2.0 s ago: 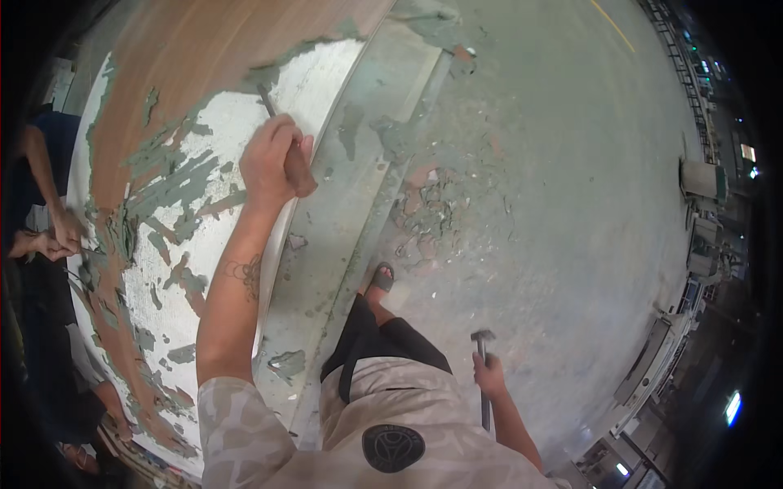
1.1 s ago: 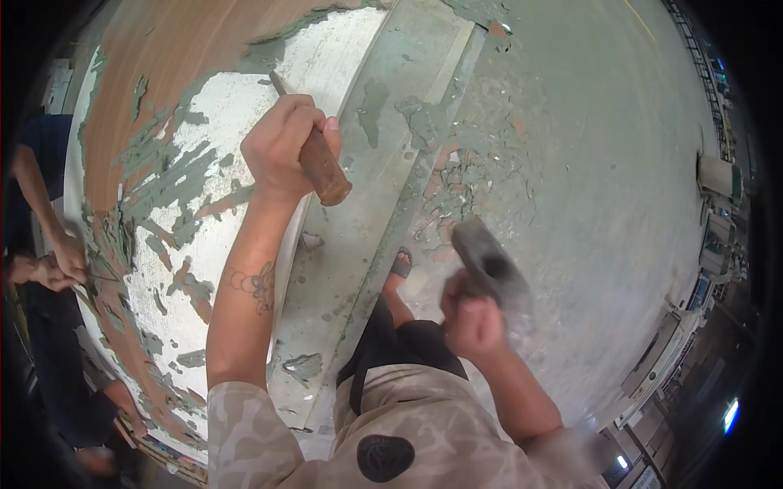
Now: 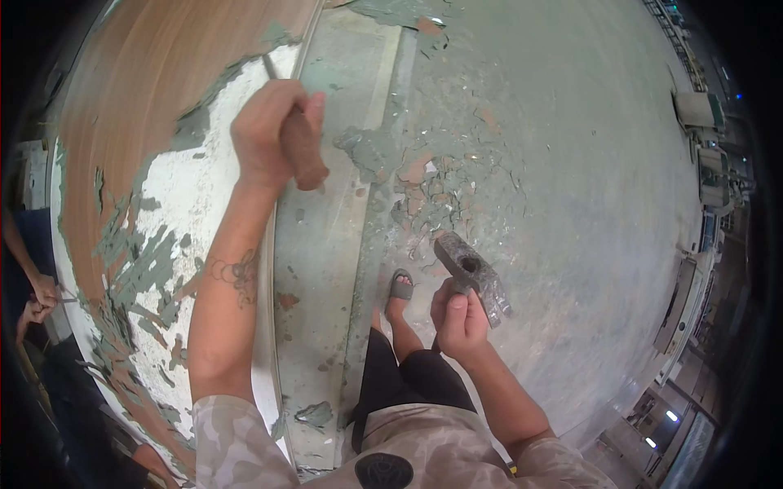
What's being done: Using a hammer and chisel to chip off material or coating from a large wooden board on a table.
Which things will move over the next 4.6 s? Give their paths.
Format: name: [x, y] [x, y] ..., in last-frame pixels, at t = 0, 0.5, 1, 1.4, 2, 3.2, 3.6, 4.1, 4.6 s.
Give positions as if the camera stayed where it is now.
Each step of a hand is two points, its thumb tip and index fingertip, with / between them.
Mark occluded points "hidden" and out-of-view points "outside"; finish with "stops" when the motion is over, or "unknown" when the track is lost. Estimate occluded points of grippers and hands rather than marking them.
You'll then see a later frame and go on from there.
chisel with wooden handle: [294, 130] [308, 126] [279, 132] [283, 96] [309, 109] [314, 98] [309, 97] [306, 91] [315, 83]
claw hammer: [466, 286] [454, 254] [466, 253] [472, 233] [480, 245] [425, 237] [397, 195] [406, 203] [456, 228]
left hand: [320, 100]/[307, 104] [325, 103]/[314, 103] [300, 99]/[295, 104] [318, 67]/[303, 80] [329, 78]/[311, 88] [327, 75]/[316, 78] [321, 71]/[309, 75] [323, 70]/[310, 74] [325, 65]/[312, 69]
right hand: [452, 297]/[437, 300] [447, 270]/[432, 280] [459, 264]/[445, 270] [469, 249]/[446, 256] [486, 262]/[434, 249] [445, 250]/[385, 246] [407, 201]/[366, 226] [402, 210]/[364, 227] [465, 224]/[411, 226]

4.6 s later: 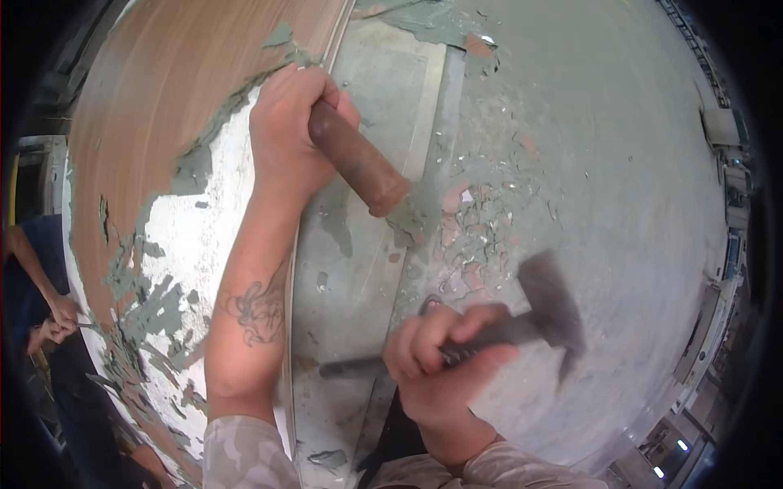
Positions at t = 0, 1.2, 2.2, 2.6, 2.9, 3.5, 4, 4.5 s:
chisel with wooden handle: [327, 127] [325, 124] [340, 147] [337, 130] [342, 130] [342, 120] [344, 113] [338, 116]
claw hammer: [495, 336] [474, 239] [532, 322] [553, 359] [481, 330] [531, 319] [533, 316] [500, 282]
left hand: [339, 102]/[322, 109] [331, 101]/[316, 99] [371, 109]/[338, 129] [373, 99]/[338, 116] [373, 101]/[341, 116] [355, 99]/[335, 112] [362, 93]/[340, 105] [344, 97]/[331, 106]
right hand: [506, 331]/[443, 329] [450, 238]/[469, 220] [559, 337]/[509, 328] [586, 358]/[521, 347] [515, 333]/[446, 328] [561, 307]/[490, 300] [541, 272]/[468, 282] [519, 257]/[459, 269]

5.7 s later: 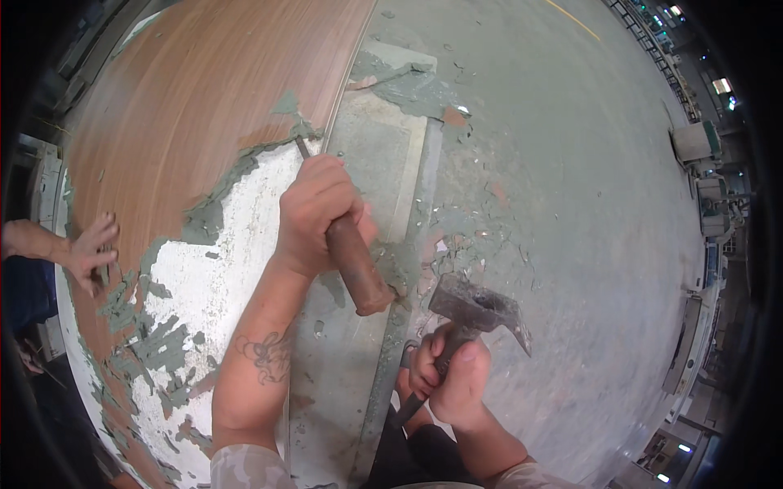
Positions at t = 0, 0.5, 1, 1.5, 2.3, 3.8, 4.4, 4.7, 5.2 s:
chisel with wooden handle: [340, 232] [344, 239] [344, 233] [343, 222] [370, 252] [335, 224] [335, 215] [295, 207] [278, 192]
claw hammer: [458, 340] [449, 364] [433, 351] [436, 322] [499, 375] [431, 344] [418, 324] [377, 372] [368, 317]
left hand: [362, 209]/[346, 214] [360, 220]/[342, 220] [363, 225]/[345, 221] [363, 219]/[345, 215] [386, 230]/[370, 233] [354, 213]/[337, 207] [357, 204]/[334, 192] [322, 194]/[316, 191] [314, 185]/[301, 177]
right hand: [475, 347]/[431, 352] [434, 381]/[447, 345] [425, 356]/[449, 332] [427, 332]/[463, 308] [477, 396]/[496, 358] [415, 373]/[450, 329] [392, 376]/[445, 339] [352, 410]/[395, 360] [336, 369]/[352, 320]

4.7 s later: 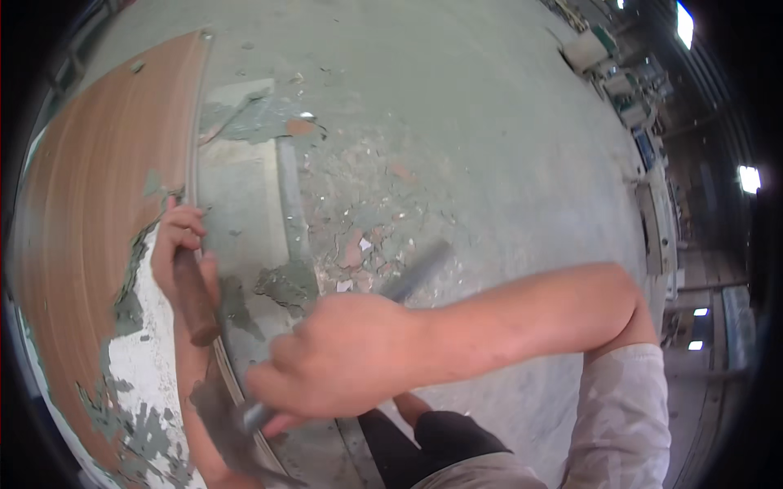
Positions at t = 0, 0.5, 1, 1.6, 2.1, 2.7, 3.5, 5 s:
chisel with wooden handle: [185, 269] [166, 263] [219, 293] [213, 281] [220, 271] [210, 274] [255, 276] [231, 244]
claw hammer: [288, 385] [272, 339] [337, 397] [363, 404] [378, 426] [318, 378] [476, 370] [341, 281]
left hand: [203, 249]/[193, 249] [193, 244]/[179, 242] [240, 260]/[226, 268] [237, 254]/[224, 259] [240, 249]/[225, 254] [232, 250]/[215, 255] [288, 283]/[256, 263] [251, 214]/[214, 243]
right hand: [282, 425]/[298, 369] [260, 394]/[259, 347] [333, 423]/[351, 380] [361, 432]/[357, 391] [364, 445]/[359, 407] [301, 390]/[335, 342] [472, 389]/[472, 384] [328, 282]/[333, 332]

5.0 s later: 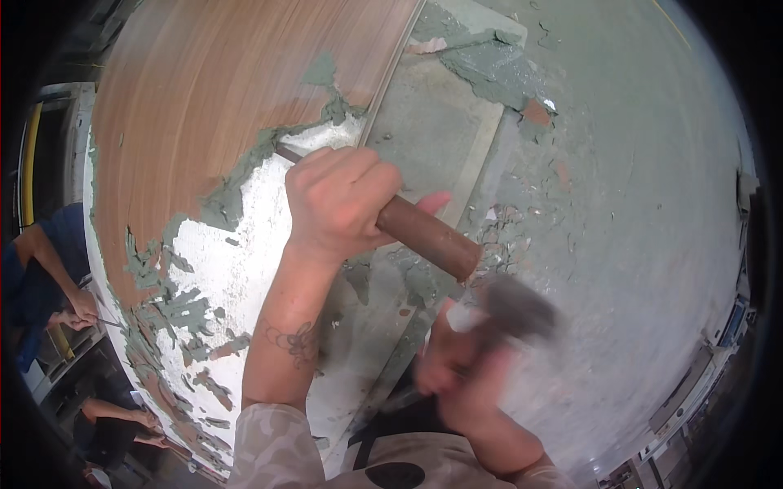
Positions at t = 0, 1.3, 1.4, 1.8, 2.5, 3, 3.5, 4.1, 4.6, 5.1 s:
chisel with wooden handle: [389, 213] [375, 185] [378, 182] [378, 182] [370, 176] [325, 240] [315, 249] [344, 231] [346, 273] [336, 257]
claw hammer: [483, 342] [438, 322] [497, 339] [457, 306] [513, 323] [544, 332] [514, 327] [494, 334] [513, 329] [532, 373]
left hand: [431, 189]/[370, 202] [383, 168]/[371, 171] [377, 168]/[367, 169] [379, 173]/[368, 173] [369, 165]/[370, 160] [348, 206]/[328, 219] [339, 214]/[319, 227] [355, 202]/[342, 209] [368, 233]/[353, 258] [345, 212]/[329, 233]
right hand: [479, 360]/[437, 363] [479, 309]/[420, 323] [550, 321]/[484, 336] [561, 304]/[504, 311] [572, 305]/[506, 323] [577, 318]/[538, 329] [540, 321]/[505, 332] [514, 328]/[483, 342] [537, 328]/[502, 334] [563, 388]/[515, 374]

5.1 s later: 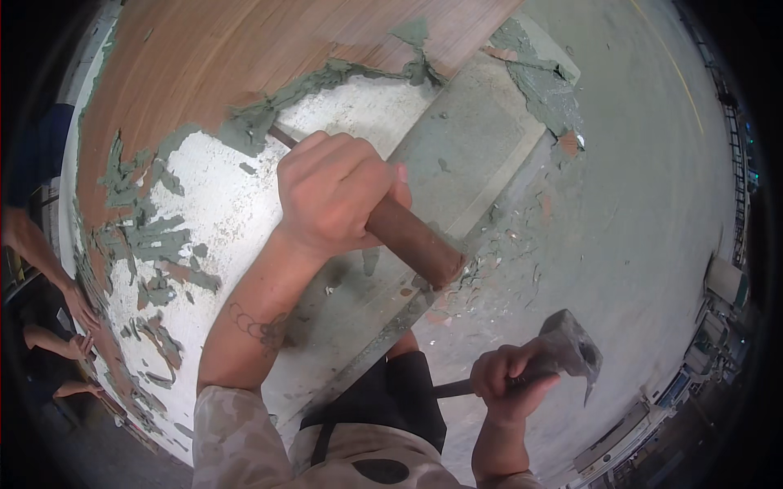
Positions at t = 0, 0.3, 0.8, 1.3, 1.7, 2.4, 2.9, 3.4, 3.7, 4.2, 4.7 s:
chisel with wooden handle: [373, 213] [366, 217] [349, 207] [363, 184] [376, 178] [361, 175] [376, 198] [377, 209] [372, 220] [389, 189] [373, 165]
claw hammer: [532, 369] [517, 393] [435, 354] [446, 303] [480, 327] [513, 311] [517, 336] [534, 402] [489, 377] [537, 377] [448, 315]
left hand: [396, 171]/[375, 185] [388, 181]/[362, 195] [368, 170]/[345, 180] [379, 159]/[358, 167] [385, 149]/[363, 155] [379, 150]/[356, 157] [398, 172]/[371, 178] [385, 166]/[362, 188] [389, 185]/[367, 204] [400, 144]/[376, 166] [393, 140]/[371, 148]
right hand: [564, 384]/[511, 370] [552, 418]/[497, 389] [472, 376]/[412, 357] [451, 315]/[423, 322] [526, 320]/[462, 327] [573, 294]/[517, 298] [573, 332]/[509, 329] [588, 426]/[531, 397] [541, 395]/[473, 374] [587, 391]/[528, 370] [501, 307]/[438, 331]

